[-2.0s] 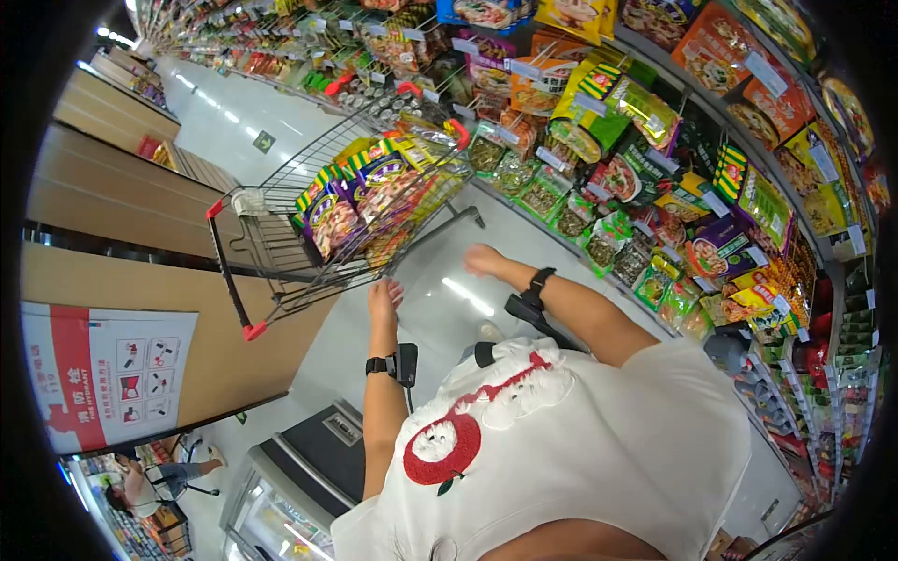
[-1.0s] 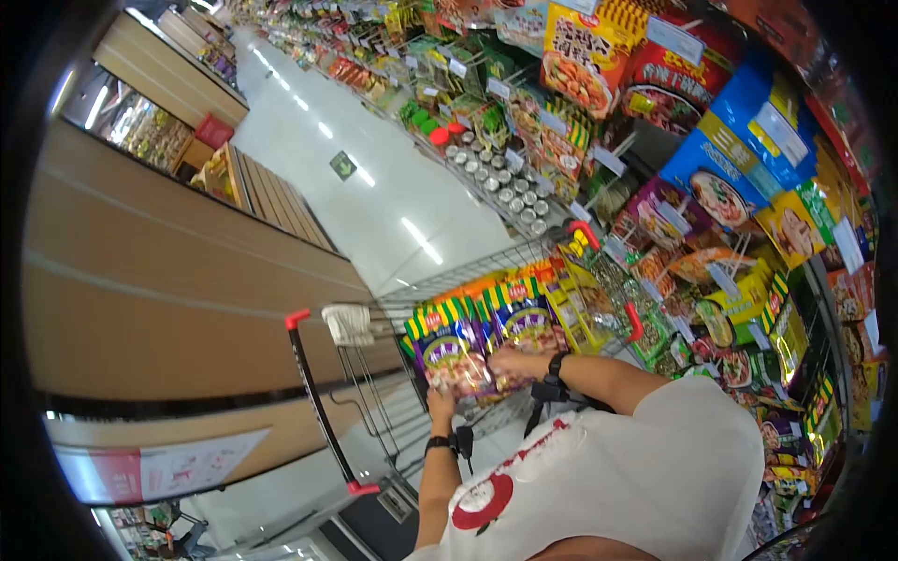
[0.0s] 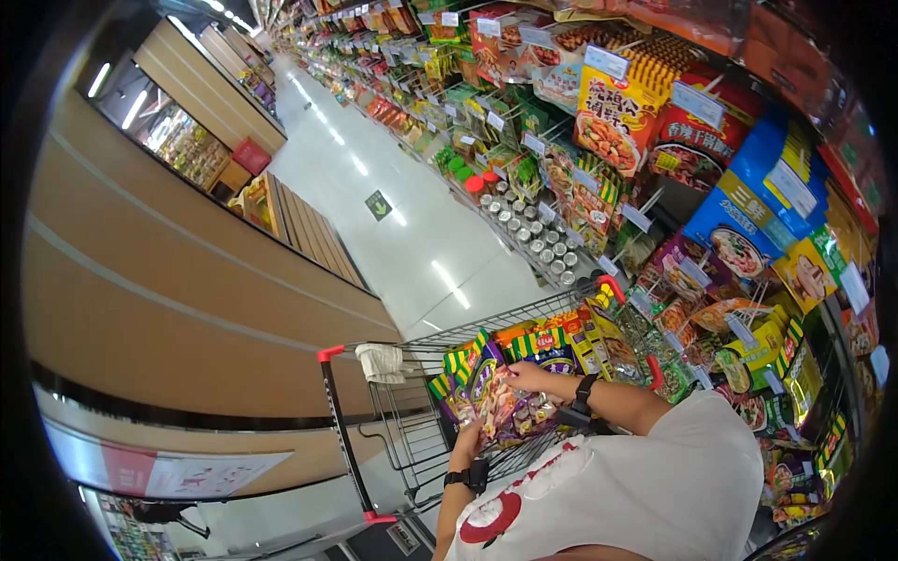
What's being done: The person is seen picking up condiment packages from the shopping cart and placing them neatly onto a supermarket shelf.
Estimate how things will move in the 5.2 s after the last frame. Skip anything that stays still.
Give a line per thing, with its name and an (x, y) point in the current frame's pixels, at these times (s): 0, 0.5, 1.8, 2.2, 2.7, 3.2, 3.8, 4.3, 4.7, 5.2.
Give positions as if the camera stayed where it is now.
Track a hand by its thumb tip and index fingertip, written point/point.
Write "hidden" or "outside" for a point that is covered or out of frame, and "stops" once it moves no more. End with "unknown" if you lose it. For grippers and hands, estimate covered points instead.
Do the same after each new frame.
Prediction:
purple seasoning packet with green-yellow striped top: (481, 384) (476, 451) (788, 519) (778, 505) (731, 469) (702, 444) (719, 425) (778, 377) (786, 374) (798, 375)
left hand: (478, 416)/(481, 424) (508, 485)/(521, 482) unknown
right hand: (501, 383)/(509, 380) (508, 556)/(517, 550) unknown

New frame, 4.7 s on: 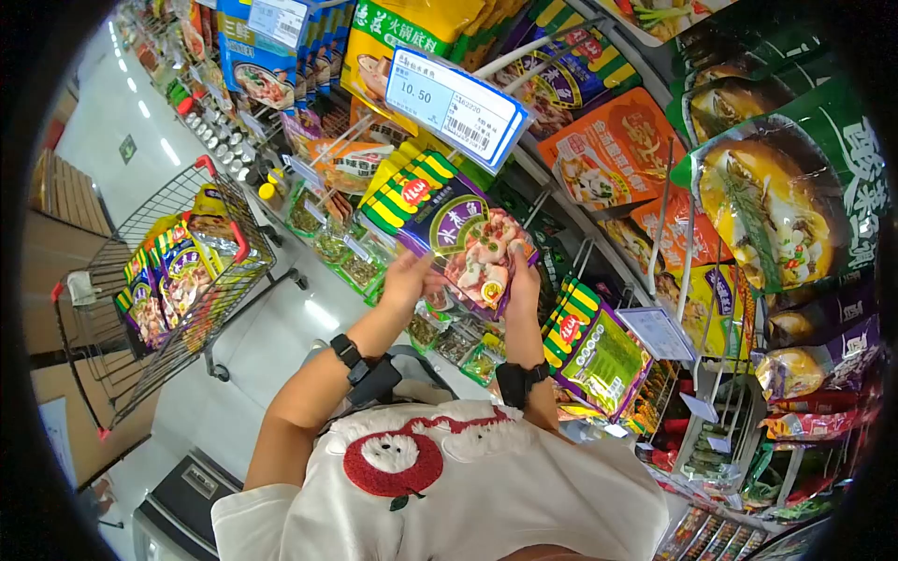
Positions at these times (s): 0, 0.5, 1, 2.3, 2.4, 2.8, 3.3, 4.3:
purple seasoning packet with green-yellow striped top: (181, 273) (181, 273) (181, 273) (174, 260) (179, 262) (180, 269) (179, 269) (124, 273)
left hand: (426, 252)/(431, 256) (386, 284)/(396, 275) (173, 353)/(177, 346) (172, 296)/(161, 296) (174, 296)/(161, 294) (174, 295)/(165, 299) (173, 301)/(173, 307) (113, 326)/(117, 321)
right hand: (520, 247)/(509, 243) (502, 274)/(521, 267) (207, 328)/(205, 314) (175, 268)/(189, 276) (182, 271)/(199, 277) (187, 277)/(198, 281) (182, 272)/(201, 266) (133, 298)/(135, 307)

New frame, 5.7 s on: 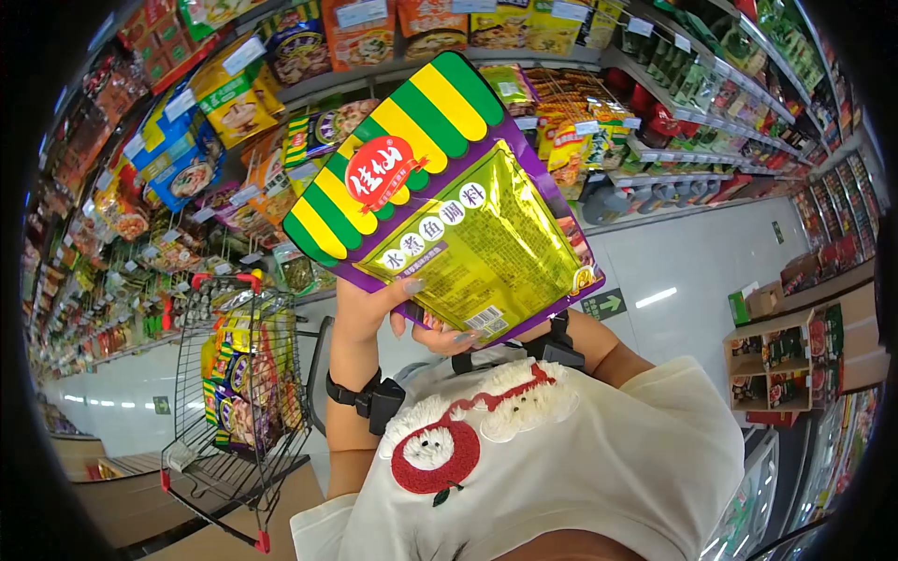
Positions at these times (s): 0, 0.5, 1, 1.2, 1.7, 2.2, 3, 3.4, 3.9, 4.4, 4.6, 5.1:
purple seasoning packet with green-yellow striped top: (446, 213) (464, 221) (405, 245) (378, 255) (333, 294) (303, 281) (249, 278) (279, 243) (330, 133) (336, 134) (330, 128) (332, 127)
left hand: (416, 277)/(401, 232) (435, 280)/(422, 236) (354, 286)/(360, 264) (298, 299)/(319, 282) (297, 306)/(299, 289) (277, 315)/(278, 295) (247, 303)/(239, 293) (221, 268)/(222, 263) (269, 157)/(269, 156) (287, 156)/(285, 152) (286, 165)/(275, 156) (244, 330)/(234, 328)
right hand: (547, 239)/(458, 274) (572, 247)/(471, 288) (424, 225)/(339, 297) (361, 264)/(347, 291) (331, 289)/(333, 299) (335, 261)/(336, 265) (280, 281)/(275, 278) (309, 227)/(307, 223) (358, 104)/(353, 109) (363, 102)/(374, 104) (353, 104)/(362, 87) (252, 268)/(252, 260)

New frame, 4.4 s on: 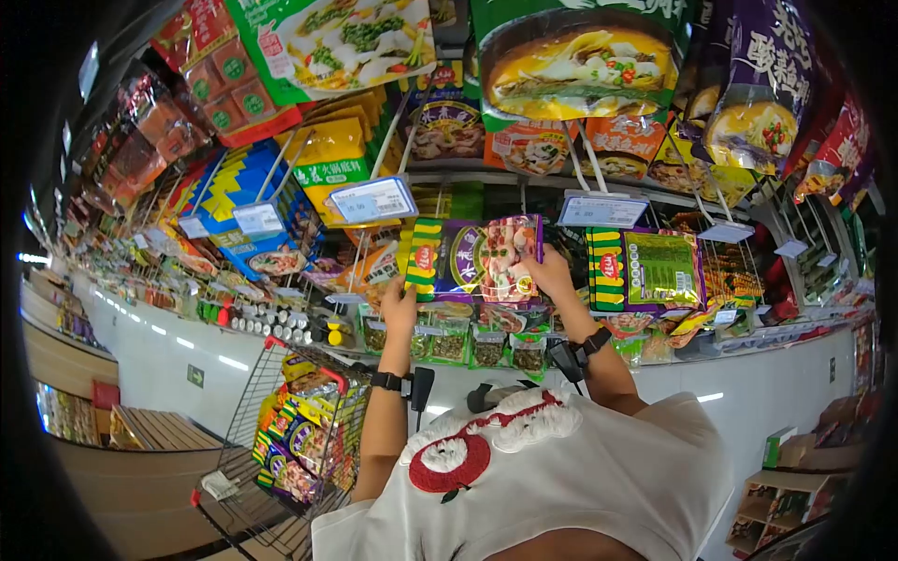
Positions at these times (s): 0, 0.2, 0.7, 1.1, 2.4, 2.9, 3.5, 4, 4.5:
purple seasoning packet with green-yellow striped top: (286, 470) (286, 470) (286, 470) (286, 470) (282, 466) (271, 474) (210, 477) (287, 511) (376, 527)
left hand: (410, 285)/(407, 275) (409, 304)/(395, 285) (330, 458)/(318, 446) (306, 507)/(296, 501) (295, 487)/(297, 485) (285, 487)/(295, 483) (259, 505)/(243, 493) (312, 543)/(323, 531) (402, 558)/(415, 545)
right hand: (525, 255)/(534, 253) (517, 273)/(535, 251) (356, 425)/(355, 412) (318, 479)/(317, 472) (292, 469)/(302, 465) (271, 478)/(279, 474) (222, 506)/(222, 501) (315, 539)/(308, 516) outside

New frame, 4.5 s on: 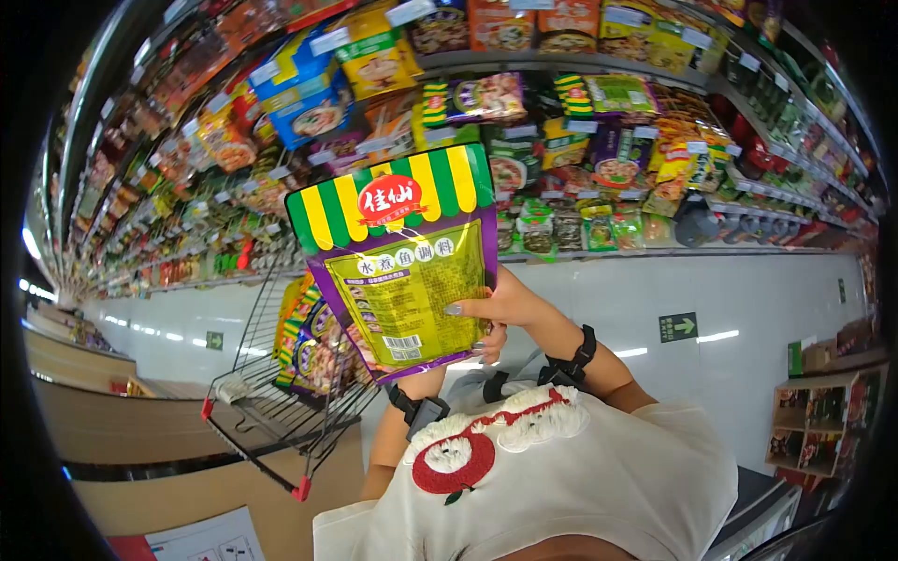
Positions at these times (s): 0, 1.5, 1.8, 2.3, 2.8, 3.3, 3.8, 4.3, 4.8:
purple seasoning packet with green-yellow striped top: (403, 262) (479, 208) (471, 219) (469, 219) (474, 219) (523, 159) (538, 224) (600, 220) (622, 131)
left hand: (430, 336)/(445, 324) (506, 282)/(519, 280) (507, 286)/(521, 285) (514, 284)/(528, 284) (517, 289)/(534, 291) (522, 225)/(559, 227) (562, 186)/(588, 187) (600, 166)/(618, 170) (590, 84)/(599, 90)
right hand: (455, 312)/(443, 268) (554, 241)/(544, 203) (547, 252)/(538, 215) (542, 252)/(533, 219) (547, 251)/(535, 216) (571, 199)/(569, 180) (633, 238)/(632, 194) (684, 210)/(666, 207) (675, 130)/(667, 126)

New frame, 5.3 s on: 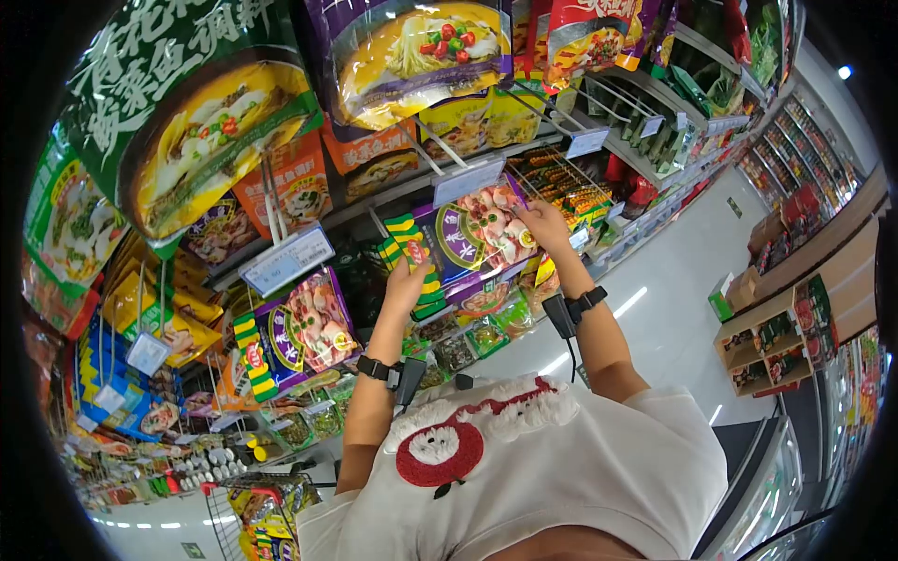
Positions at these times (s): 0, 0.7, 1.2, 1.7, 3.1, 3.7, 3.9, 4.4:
left hand: (426, 260)/(420, 252) (443, 276)/(398, 246) (474, 328)/(438, 308) (452, 476)/(459, 474) outside outside outside outside
right hand: (518, 210)/(525, 217) (528, 231)/(542, 211) (575, 280)/(582, 268) (536, 399)/(534, 395) outside (293, 551)/(297, 546) (293, 556)/(296, 554) (299, 556)/(298, 541)

